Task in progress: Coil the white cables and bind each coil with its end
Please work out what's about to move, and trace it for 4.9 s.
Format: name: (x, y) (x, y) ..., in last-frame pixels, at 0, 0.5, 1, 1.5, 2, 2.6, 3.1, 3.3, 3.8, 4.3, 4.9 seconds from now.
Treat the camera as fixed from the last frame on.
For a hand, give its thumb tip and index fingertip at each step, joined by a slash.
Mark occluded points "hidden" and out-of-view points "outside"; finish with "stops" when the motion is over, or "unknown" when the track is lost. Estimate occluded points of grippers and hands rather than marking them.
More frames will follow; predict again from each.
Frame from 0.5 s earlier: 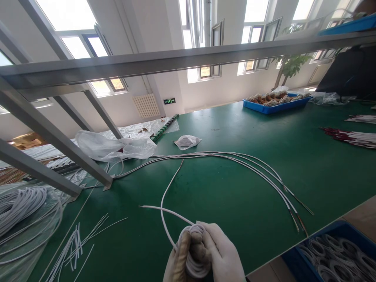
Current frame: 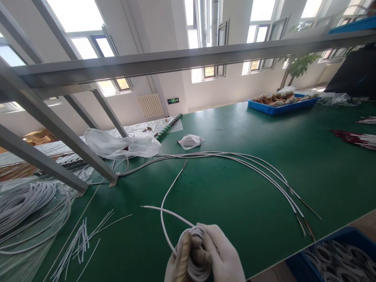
white cable coil: (197, 253) (200, 253) (203, 247) (202, 248) (206, 251) (200, 253) (190, 242) (194, 247) (195, 254) (180, 243) (191, 247)
right hand: (203, 232)/(193, 231) (207, 230)/(198, 229) (207, 226)/(197, 222) (206, 225)/(196, 218) (211, 210)/(206, 225) (197, 212)/(200, 228) (203, 208)/(192, 220) (199, 209)/(194, 221) (183, 218)/(184, 232) (182, 237)/(185, 220) (195, 227)/(192, 234)

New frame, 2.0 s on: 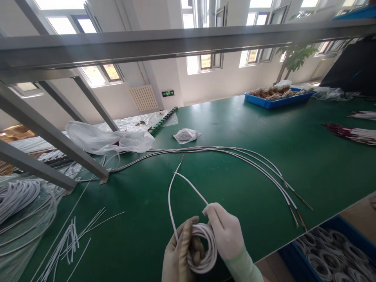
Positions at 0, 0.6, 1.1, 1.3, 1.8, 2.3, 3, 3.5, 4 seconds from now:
white cable coil: (202, 248) (196, 249) (186, 239) (190, 243) (191, 250) (175, 239) (187, 242) (194, 245) (193, 243)
right hand: (207, 206)/(203, 220) (193, 208)/(196, 224) (200, 204)/(188, 217) (195, 206)/(190, 217) (178, 215)/(180, 229) (177, 234)/(181, 216) (191, 222)/(188, 229) (196, 230)/(189, 230) (193, 216)/(185, 224)

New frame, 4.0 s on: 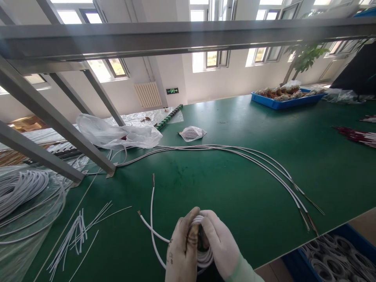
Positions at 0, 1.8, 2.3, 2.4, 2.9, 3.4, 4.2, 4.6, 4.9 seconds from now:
white cable coil: (201, 241) hidden (203, 247) (201, 250) (195, 245) (194, 238) (199, 246) (198, 249) (197, 250)
white twist tie: (113, 214) (97, 230) (136, 199) (164, 206) (208, 242) (204, 231) (197, 215) stops
right hand: (202, 214)/(193, 221) (99, 222)/(106, 212) (157, 199)/(156, 202) (181, 205)/(180, 212) (221, 247)/(222, 266) (202, 228)/(195, 223) (201, 228)/(203, 237) (199, 224)/(205, 228) (198, 215)/(202, 223)

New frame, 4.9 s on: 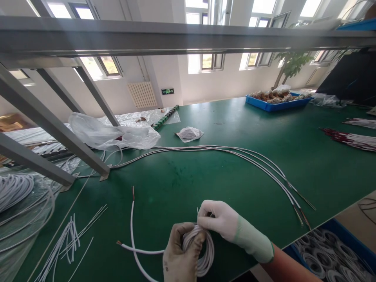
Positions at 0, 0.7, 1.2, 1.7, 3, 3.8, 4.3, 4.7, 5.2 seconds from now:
white cable coil: (199, 250) (197, 251) (198, 254) (203, 256) (201, 249) (203, 247) (204, 245) (201, 241) (201, 229)
white twist tie: (198, 218) (197, 225) (196, 230) (205, 233) (204, 224) (208, 225) (208, 226) (206, 216) hidden
left hand: (203, 227)/(196, 228) (197, 228)/(191, 231) (202, 230)/(195, 233) (210, 239)/(200, 235) (208, 229)/(197, 228) (211, 229)/(201, 227) (216, 232)/(202, 225) (193, 211)/(195, 207) unknown
right hand: (198, 215)/(203, 223) (199, 225)/(195, 227) (204, 227)/(199, 230) (209, 235)/(218, 237) (206, 217)/(203, 218) (208, 212)/(205, 216) (207, 223)/(217, 229) (210, 250)/(206, 248) (207, 247)/(209, 242)

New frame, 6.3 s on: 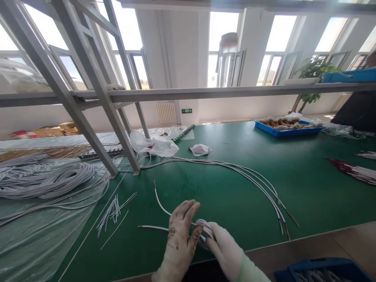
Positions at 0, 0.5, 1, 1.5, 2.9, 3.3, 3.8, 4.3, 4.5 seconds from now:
white cable coil: (203, 233) (204, 254) (205, 277) (183, 281) hidden (181, 204) (195, 204) (194, 208) (194, 210)
white twist tie: (115, 230) (115, 230) (115, 230) (115, 230) (172, 180) (192, 213) (186, 194) (192, 196) (192, 197)
left hand: (202, 224)/(197, 209) (202, 239)/(203, 225) (197, 253)/(201, 243) (170, 265)/(178, 253) unknown
right hand: (206, 236)/(201, 229) (208, 247)/(198, 241) (209, 260)/(199, 262) (192, 255)/(183, 272) (173, 189)/(174, 194) (200, 215)/(198, 221) (196, 204)/(193, 203) (197, 206)/(193, 205) (198, 206)/(195, 208)

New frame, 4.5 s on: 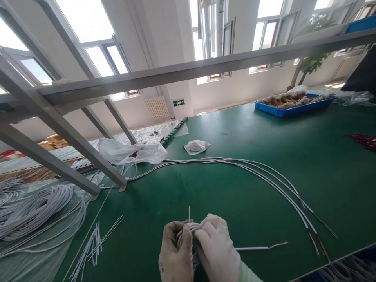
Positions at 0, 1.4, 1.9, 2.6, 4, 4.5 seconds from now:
white cable coil: (192, 241) (187, 261) (190, 264) (191, 267) (189, 248) (196, 262)
white twist tie: hidden (193, 276) (196, 281) outside hidden (197, 281)
white twist tie: (189, 216) (186, 230) (188, 235) (195, 239) (195, 226) (199, 240)
left hand: (184, 224)/(185, 228) (186, 235)/(184, 240) (189, 236)/(187, 240) (197, 243)/(193, 244) (195, 237)/(193, 235) (204, 250)/(200, 244)
right hand: (198, 232)/(195, 235) (192, 227)/(190, 225) (192, 229)/(192, 232) (196, 239)/(195, 238) (208, 202)/(204, 205) (200, 238)/(206, 239)

